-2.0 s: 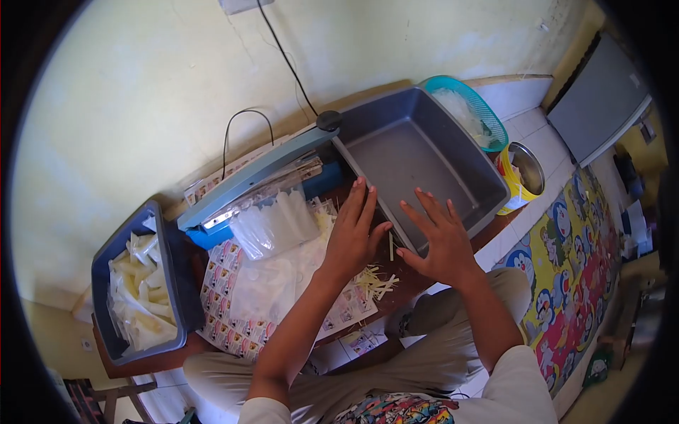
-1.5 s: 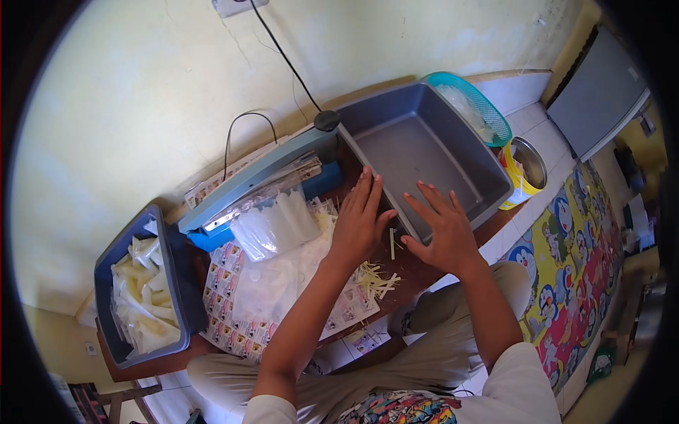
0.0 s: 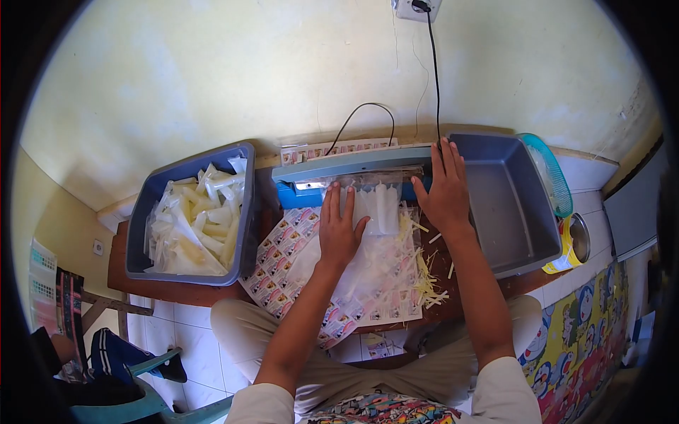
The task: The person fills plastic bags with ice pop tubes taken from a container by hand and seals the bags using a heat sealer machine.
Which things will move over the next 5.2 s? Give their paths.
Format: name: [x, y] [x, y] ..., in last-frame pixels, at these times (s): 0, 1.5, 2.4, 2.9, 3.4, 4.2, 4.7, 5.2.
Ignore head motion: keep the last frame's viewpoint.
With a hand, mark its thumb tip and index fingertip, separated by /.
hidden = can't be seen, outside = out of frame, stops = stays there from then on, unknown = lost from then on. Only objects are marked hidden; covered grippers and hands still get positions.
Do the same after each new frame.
clear bag filled with ice pops: [370, 210] [368, 209] [365, 210] [364, 210] [362, 210] [366, 233] [363, 256] [366, 261]
left hand: [367, 217]/[351, 187] [354, 226]/[346, 191] unknown
right hand: [418, 177]/[437, 144] [415, 191]/[439, 150] [417, 185]/[442, 142] [395, 206]/[409, 184] [383, 209]/[400, 186] [389, 234]/[395, 219] [387, 261]/[398, 241] [371, 258]/[381, 228]

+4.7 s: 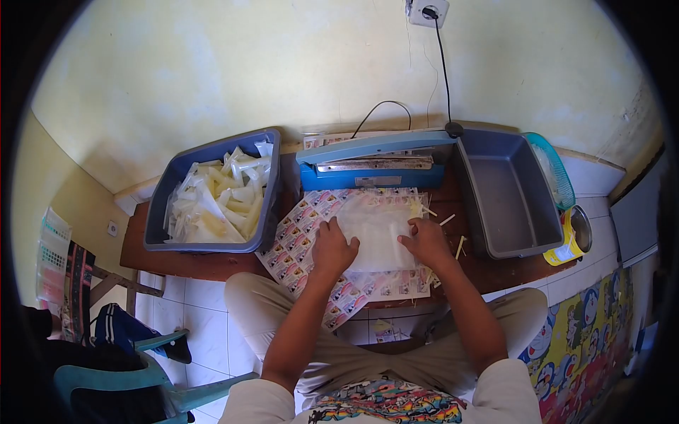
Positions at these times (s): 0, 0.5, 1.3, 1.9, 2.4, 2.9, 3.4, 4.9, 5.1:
left hand: [355, 241]/[337, 221] [371, 234]/[358, 212] [353, 222]/[353, 218] [347, 209]/[348, 205] [371, 261]/[375, 256] [372, 243]/[379, 228] [378, 254]/[376, 236] [382, 240]/[378, 217] [380, 237]/[367, 213]
right hand: [398, 240]/[409, 223] [383, 236]/[394, 210] [391, 225]/[395, 218] [402, 217]/[404, 211] [415, 250]/[412, 245] [392, 255]/[398, 227] [403, 235]/[407, 217] [390, 242]/[392, 219] [394, 238]/[403, 213]

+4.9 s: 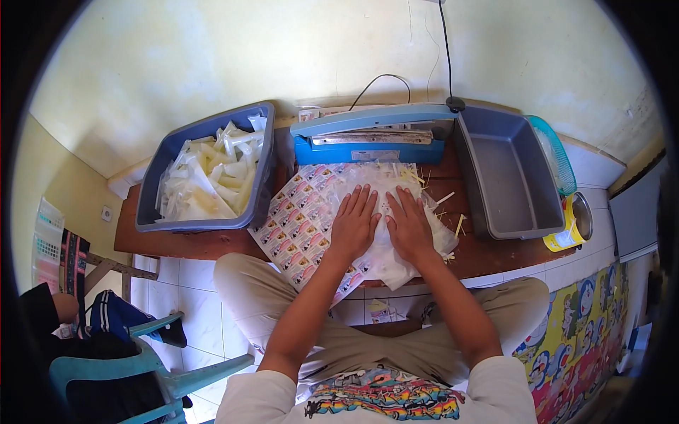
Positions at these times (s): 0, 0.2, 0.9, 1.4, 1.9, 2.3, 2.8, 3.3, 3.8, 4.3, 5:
clear bag filled with ice pops: [382, 210] [383, 210] [383, 209] [391, 197] [489, 151] [514, 140] [492, 147] [491, 150] stops
left hand: [379, 216]/[375, 192] [377, 213]/[364, 187] [366, 203]/[361, 200] [370, 190]/[364, 189] [468, 141]/[464, 138] [505, 131]/[501, 127] [479, 138]/[476, 132] [476, 151]/[476, 137] [475, 171]/[466, 135] [478, 165]/[471, 145] [440, 164]/[440, 154]
right hand: [387, 218]/[390, 194] [392, 214]/[402, 188] [401, 203]/[403, 199] [412, 187]/[415, 184] [508, 143]/[511, 143] [524, 133]/[527, 133] [496, 141]/[498, 141] [500, 145]/[506, 139] [484, 156]/[493, 139] [493, 154]/[501, 140] [446, 171]/[453, 145]

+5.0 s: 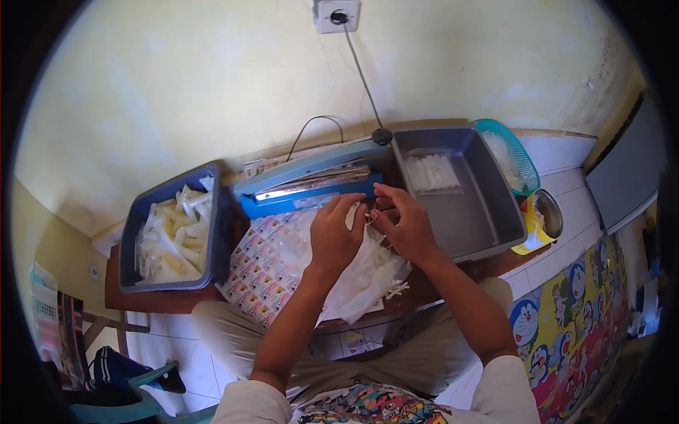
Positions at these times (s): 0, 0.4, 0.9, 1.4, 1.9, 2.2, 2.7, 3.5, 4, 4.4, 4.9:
bunch of empty clear plastic bags: [355, 270] [355, 270] [356, 274] [355, 274] [337, 248] [338, 248] [335, 249] [320, 248] [329, 242] [331, 233] [326, 232]
left hand: [364, 207]/[362, 197] [296, 248]/[299, 239] [330, 276]/[328, 260] [325, 267]/[323, 251] [298, 237]/[298, 230] [297, 238]/[296, 231] [287, 238]/[287, 236] [285, 236]/[287, 236] [311, 248]/[297, 230] [324, 258]/[304, 229] [288, 247]/[291, 233]
right hand: [373, 213]/[378, 184] [330, 245]/[331, 222] [345, 264]/[342, 251] [344, 258]/[344, 253] [348, 237]/[349, 214] [352, 241]/[354, 217] [349, 231]/[352, 225] [318, 269]/[316, 237] [335, 241]/[333, 227] [345, 228]/[342, 216] [346, 239]/[349, 230]

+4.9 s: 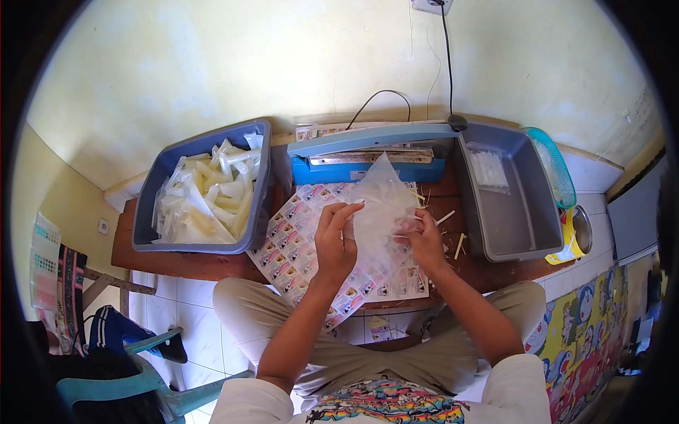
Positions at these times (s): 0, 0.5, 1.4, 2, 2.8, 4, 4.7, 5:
bunch of empty clear plastic bags: [380, 210] [384, 225] [382, 232] [383, 234] [379, 240] stops
pale ice pop tube: hidden hidden hidden hidden hidden hidden [221, 188] [219, 170]
left hand: [352, 218]/[359, 203] [357, 234]/[374, 211] [348, 232]/[357, 212] [360, 236]/[366, 223] [350, 233]/[360, 209] [209, 197]/[213, 181] [218, 194]/[216, 182] [226, 183]/[220, 174]
right hand: [405, 219]/[406, 211] [397, 238]/[405, 203] [418, 227]/[412, 216] [409, 237]/[406, 224] [405, 236]/[406, 212] [223, 189]/[217, 175] [223, 187]/[223, 179] [215, 173]/[217, 164]

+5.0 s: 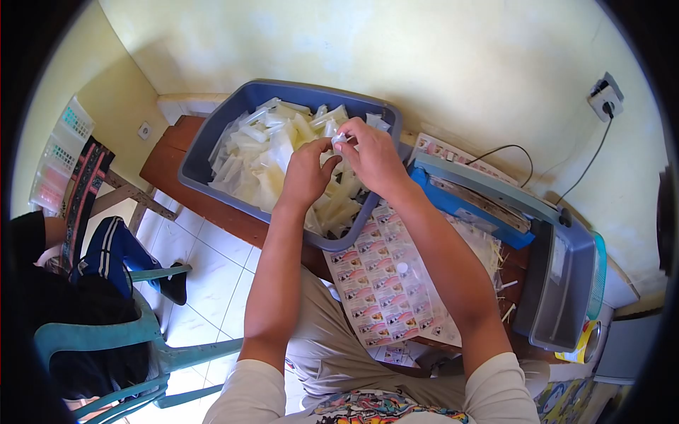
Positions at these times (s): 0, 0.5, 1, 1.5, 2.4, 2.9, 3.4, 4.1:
pale ice pop tube: [338, 143] [456, 222] [488, 281] [474, 291] [470, 292] hidden hidden hidden
left hand: [337, 161]/[332, 146] [440, 227]/[448, 212] [461, 298]/[483, 259] [458, 280]/[457, 277] [437, 283]/[457, 269] [434, 283]/[457, 266] [454, 289]/[472, 267] [458, 262]/[466, 247]
right hand: [336, 146]/[343, 137] [463, 228]/[466, 215] [489, 288]/[497, 278] [487, 303]/[493, 294] [468, 303]/[482, 288] [464, 290]/[472, 273] [474, 294]/[487, 272] [476, 292]/[490, 271]

